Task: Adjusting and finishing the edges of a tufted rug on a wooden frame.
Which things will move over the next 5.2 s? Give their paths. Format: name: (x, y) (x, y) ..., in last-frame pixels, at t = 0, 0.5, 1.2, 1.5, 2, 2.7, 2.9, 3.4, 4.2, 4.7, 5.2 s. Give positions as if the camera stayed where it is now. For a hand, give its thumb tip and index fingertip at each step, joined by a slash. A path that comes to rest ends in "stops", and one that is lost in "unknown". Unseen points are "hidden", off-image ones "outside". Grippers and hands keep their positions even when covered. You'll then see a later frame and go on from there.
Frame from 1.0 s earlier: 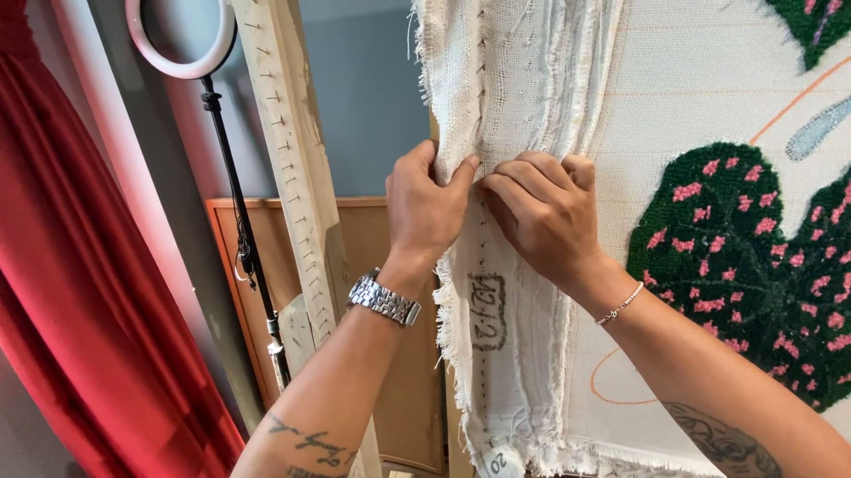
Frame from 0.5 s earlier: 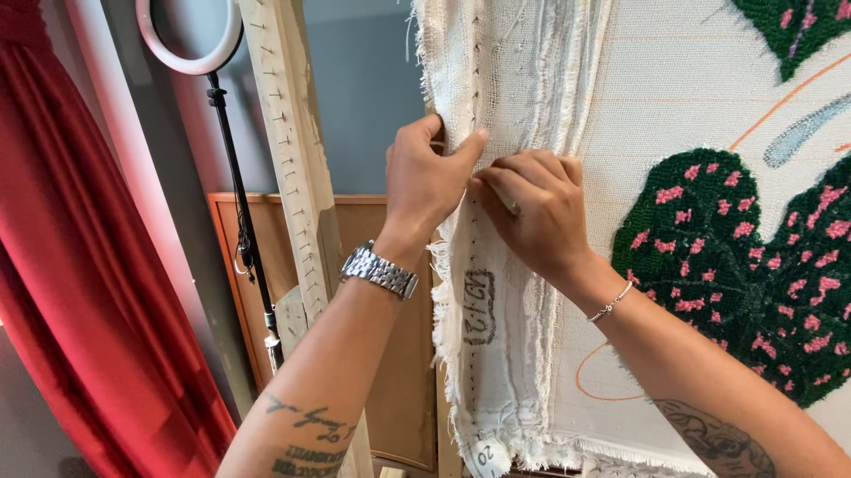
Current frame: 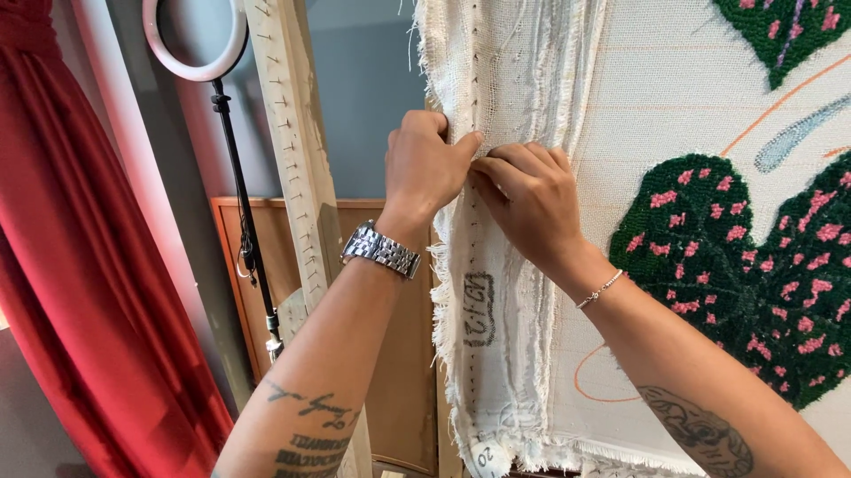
left hand: (478, 135)/(448, 164) (471, 135)/(445, 168) (477, 139)/(458, 159) (472, 139)/(463, 154) (468, 136)/(455, 154) (478, 115)/(455, 142) (475, 109)/(459, 127) (466, 115)/(442, 128) (460, 113)/(440, 141) (467, 117)/(454, 142) (462, 118)/(453, 135)
right hand: (475, 177)/(477, 167) (475, 175)/(477, 166) (477, 173)/(479, 166) (480, 173)/(480, 163) (479, 173)/(478, 166) (481, 156)/(479, 141) (478, 154)/(480, 140) (501, 145)/(522, 98) (474, 142)/(476, 131) stops

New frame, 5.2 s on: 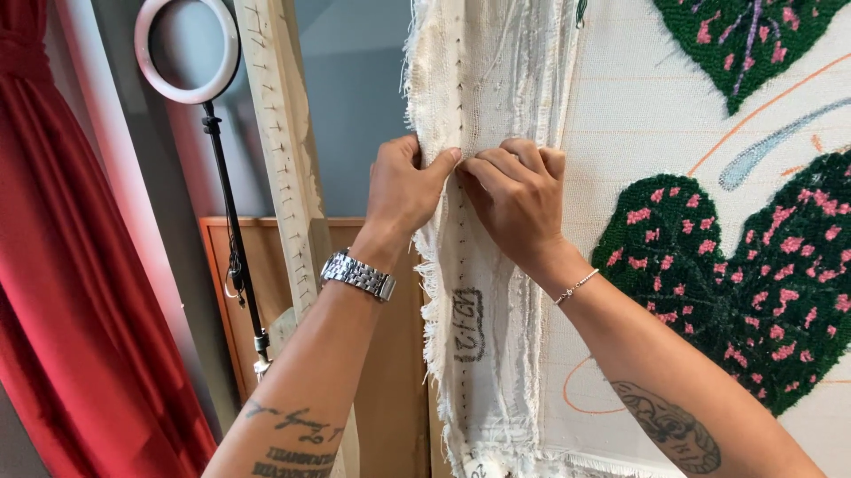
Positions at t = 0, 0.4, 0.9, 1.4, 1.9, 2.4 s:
left hand: (455, 150)/(446, 165) (454, 147)/(440, 164) (464, 137)/(443, 164) (466, 108)/(442, 136) (458, 98)/(449, 104) (457, 80)/(457, 85)

